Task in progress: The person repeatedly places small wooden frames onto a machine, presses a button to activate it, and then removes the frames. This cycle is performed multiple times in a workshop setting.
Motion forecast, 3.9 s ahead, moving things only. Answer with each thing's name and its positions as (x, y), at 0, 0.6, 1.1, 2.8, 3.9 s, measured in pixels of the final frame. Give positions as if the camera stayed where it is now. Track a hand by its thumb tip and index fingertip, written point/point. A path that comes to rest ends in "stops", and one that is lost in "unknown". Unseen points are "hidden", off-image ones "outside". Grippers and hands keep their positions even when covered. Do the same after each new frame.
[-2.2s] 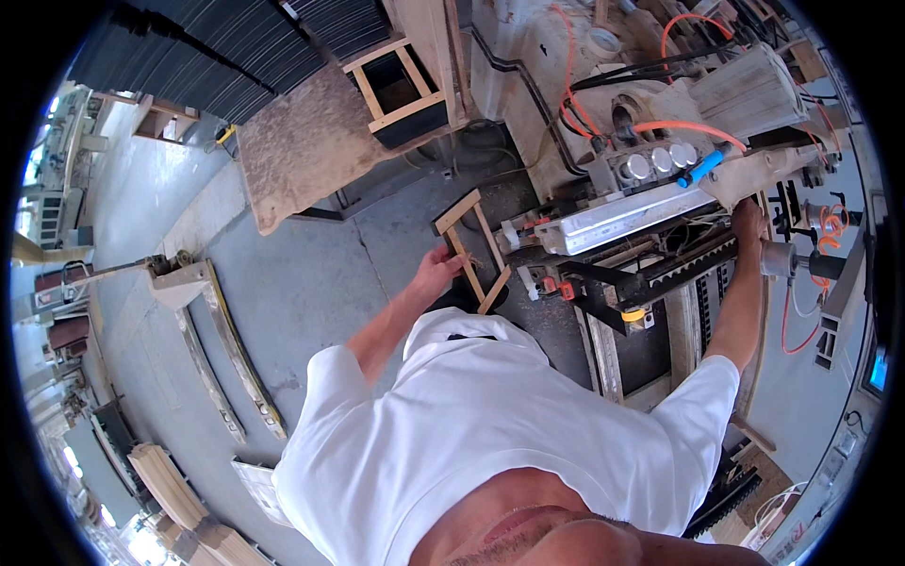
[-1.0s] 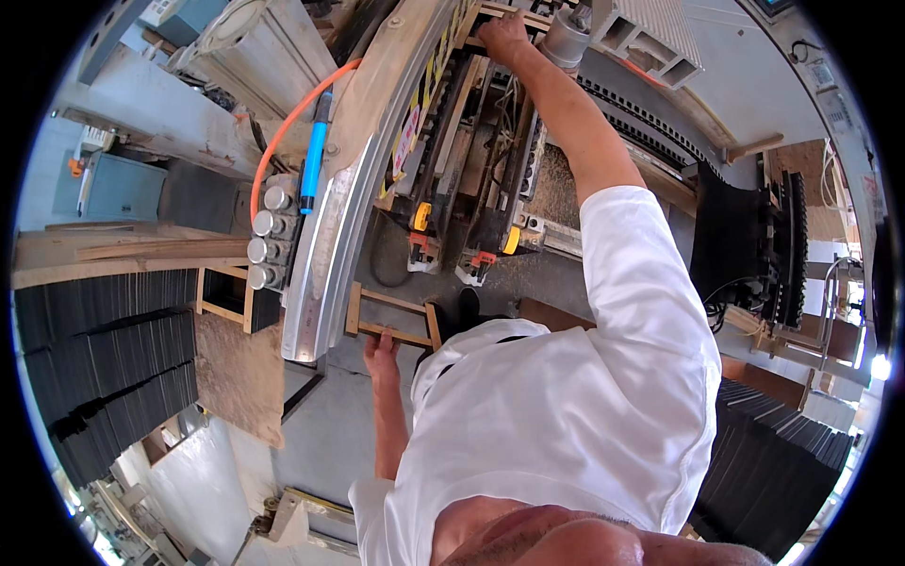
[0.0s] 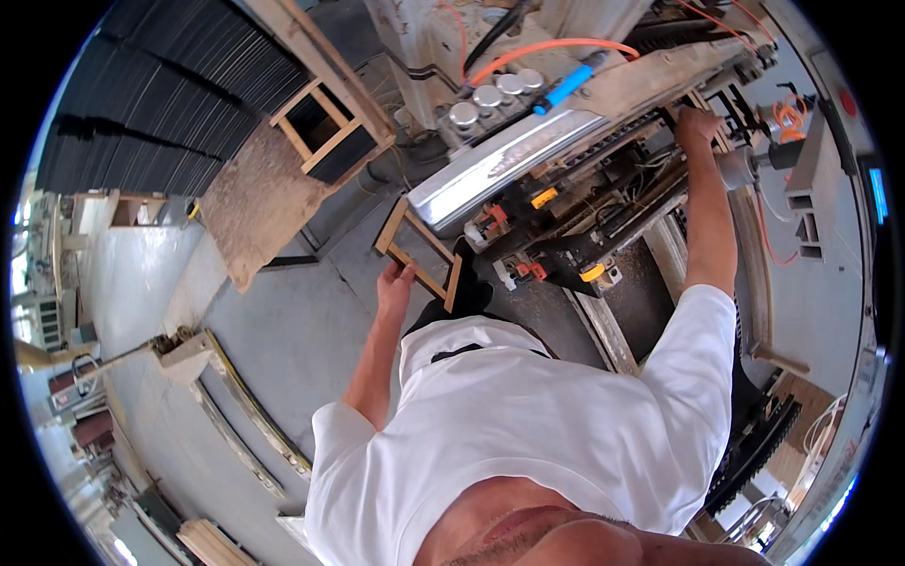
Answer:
small wooden frame: (420, 253) (299, 161) (312, 121) (319, 124) (319, 124)
small wooden frame: (700, 120) (699, 138) hidden (705, 144) (668, 171)
left hand: (411, 264)/(413, 261) (278, 173)/(282, 169) (310, 130)/(299, 133) (651, 173)/(649, 176) (639, 161)/(634, 163)
right hand: (688, 129)/(686, 118) (663, 146)/(673, 133) (524, 325)/(534, 319) outside (654, 317)/(660, 315)

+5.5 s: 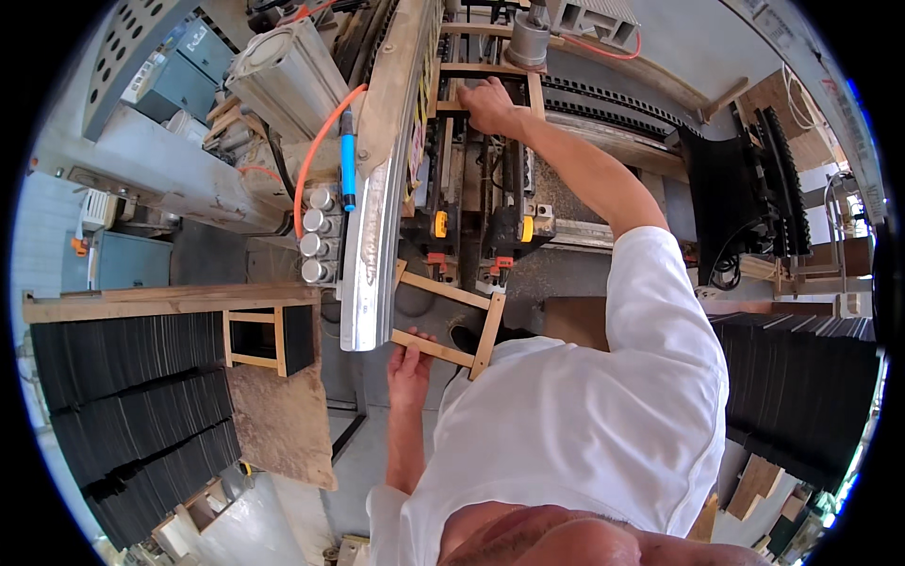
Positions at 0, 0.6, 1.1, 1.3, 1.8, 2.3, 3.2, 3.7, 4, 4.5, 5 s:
small wooden frame: (444, 318) (435, 299) (429, 303) (430, 302) (426, 300) (420, 328) (431, 317) (426, 336) (399, 348) (272, 374) (254, 338)
small wooden frame: (488, 91) (483, 59) (476, 58) (467, 54) (475, 57) (482, 62) (472, 44) (474, 34) (473, 32) (476, 51) hidden
left hand: (413, 345)/(415, 328) (405, 330)/(407, 318) (400, 332)/(403, 323) (402, 328)/(405, 320) (402, 322)/(404, 315) (399, 344)/(398, 337) (416, 333)/(417, 331) (411, 342)/(413, 339) (398, 356)/(399, 352) (264, 401)/(263, 394) (256, 351)/(255, 363)
right hand: (478, 112)/(469, 98) (467, 73)/(458, 68) (455, 62)/(452, 57) (453, 61)/(453, 56) (457, 58)/(446, 52) (457, 62)/(447, 51) (450, 61)/(448, 59) (469, 54)/(462, 48) (470, 55)/(465, 47) (445, 85)/(446, 65) (517, 278)/(518, 263)

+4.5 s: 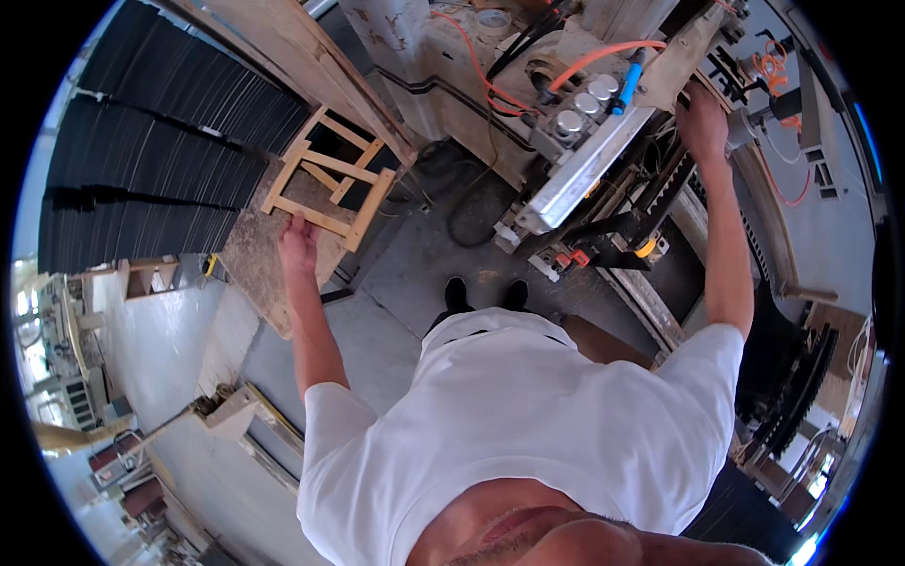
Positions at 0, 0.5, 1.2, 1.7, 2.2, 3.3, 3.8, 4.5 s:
small wooden frame: (328, 194) (333, 153) (340, 151) stops
small wooden frame: (710, 102) hidden hidden (719, 119) (719, 119) (684, 141) (680, 174) (592, 265)
small wooden frame: hidden hidden hidden hidden hidden (736, 249) (686, 179) (682, 125)
left hand: (297, 213)/(300, 206) (322, 166)/(310, 176) (381, 176)/(361, 163) (564, 273)/(567, 261) (664, 183)/(662, 177) (658, 141)/(653, 146) (642, 181)/(646, 173) (528, 273)/(533, 254)
right hand: (674, 102)/(685, 90) (606, 280)/(615, 269) (666, 367)/(681, 356) unknown

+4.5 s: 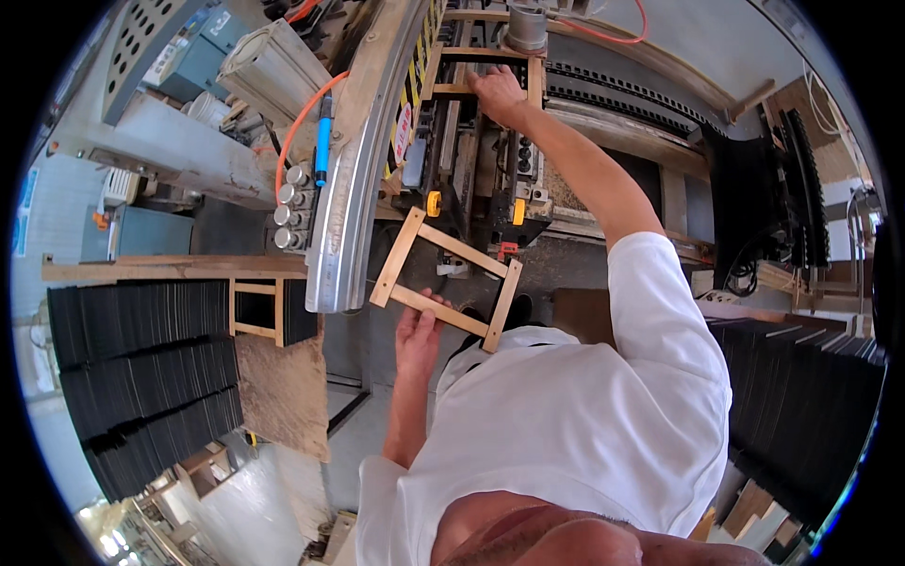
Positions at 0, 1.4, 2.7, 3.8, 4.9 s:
small wooden frame: (447, 280) (426, 292) (422, 309) (402, 353) (322, 367)
small wooden frame: (484, 75) (495, 61) (480, 46) hidden (485, 24)
left hand: (430, 312)/(429, 292) (402, 316)/(401, 307) (405, 321)/(403, 317) (392, 358)/(390, 358) (329, 391)/(327, 386)
right hand: (487, 95)/(478, 84) (455, 41)/(452, 32) (442, 64)/(442, 59) (480, 43)/(480, 40) (477, 41)/(474, 32)

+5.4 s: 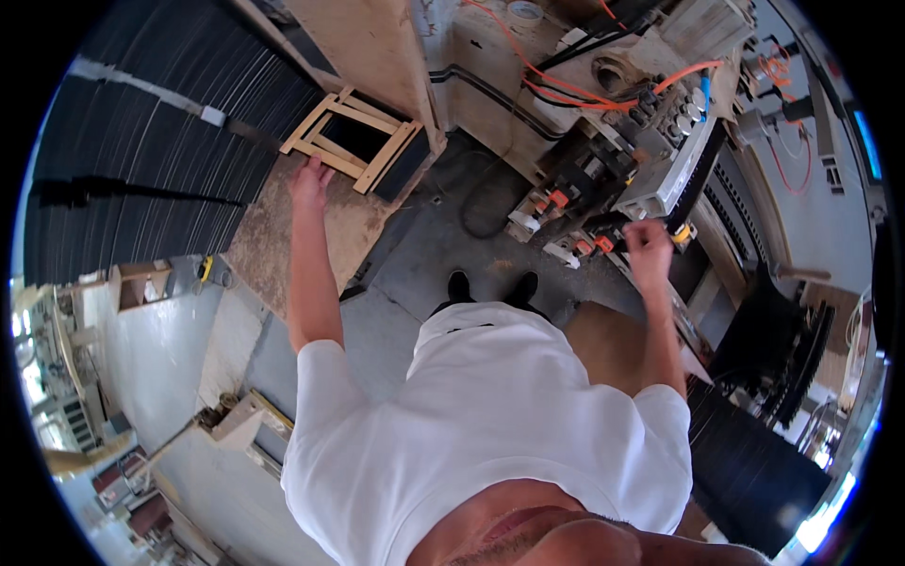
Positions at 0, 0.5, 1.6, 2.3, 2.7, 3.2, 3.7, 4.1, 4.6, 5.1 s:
small wooden frame: (344, 141) (366, 131) (375, 132) stops
small wooden frame: hidden hidden (747, 130) (720, 105) (714, 111) (724, 179) (707, 194) (661, 248) (632, 236) (595, 231)
small wooden frame: hidden hidden (812, 515) (746, 361) (758, 302) (714, 176) (702, 156) (704, 132) (706, 122) (711, 95)
left hand: (318, 154)/(319, 153) (400, 158)/(386, 149) (657, 205)/(654, 200) (694, 91)/(685, 104) (692, 102)/(683, 107) (669, 185)/(673, 175) (647, 192)/(648, 184) (576, 247)/(585, 233) (539, 233)/(543, 222) (507, 244)/(508, 235)
right hand: (629, 231)/(633, 230) (598, 317)/(603, 315) (796, 527)/(802, 525) (729, 382)/(735, 379) (743, 325)/(750, 323) (695, 195)/(703, 189) (687, 173)/(694, 165) (690, 147)/(694, 138) (692, 128)/(691, 116) (699, 97)/(696, 87)

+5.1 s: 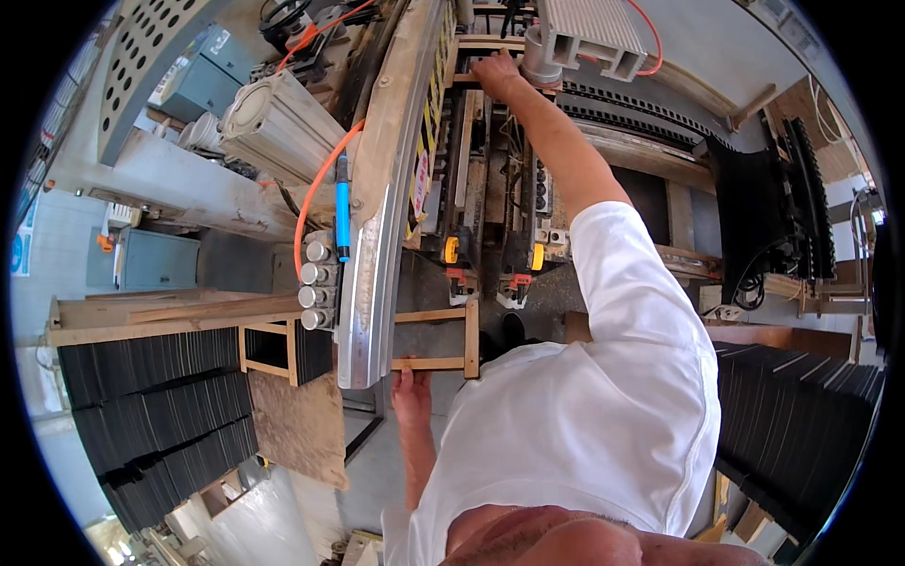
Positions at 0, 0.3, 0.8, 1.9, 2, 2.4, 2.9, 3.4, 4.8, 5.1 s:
small wooden frame: (430, 340) (430, 331) (437, 329) (432, 355) (431, 357) (376, 377) (267, 362) (267, 347) (271, 363) (271, 363)
small wooden frame: (495, 62) (501, 56) (487, 61) (493, 56) (490, 58) (491, 63) hidden hidden (509, 88) (509, 88)
left hand: (405, 368)/(406, 357) (408, 358)/(407, 348) (419, 352)/(418, 345) (421, 372)/(419, 366) (420, 373)/(418, 367) (364, 403)/(363, 394) (261, 386)/(260, 378) (261, 359)/(263, 354) (481, 324)/(475, 310) (524, 225)/(521, 216)
right hand: (485, 77)/(476, 71) (495, 73)/(487, 69) (481, 80)/(473, 79) (482, 74)/(474, 69) (482, 74)/(473, 69) (478, 95)/(475, 77) (502, 354)/(504, 339) (539, 377)/(543, 375) unknown

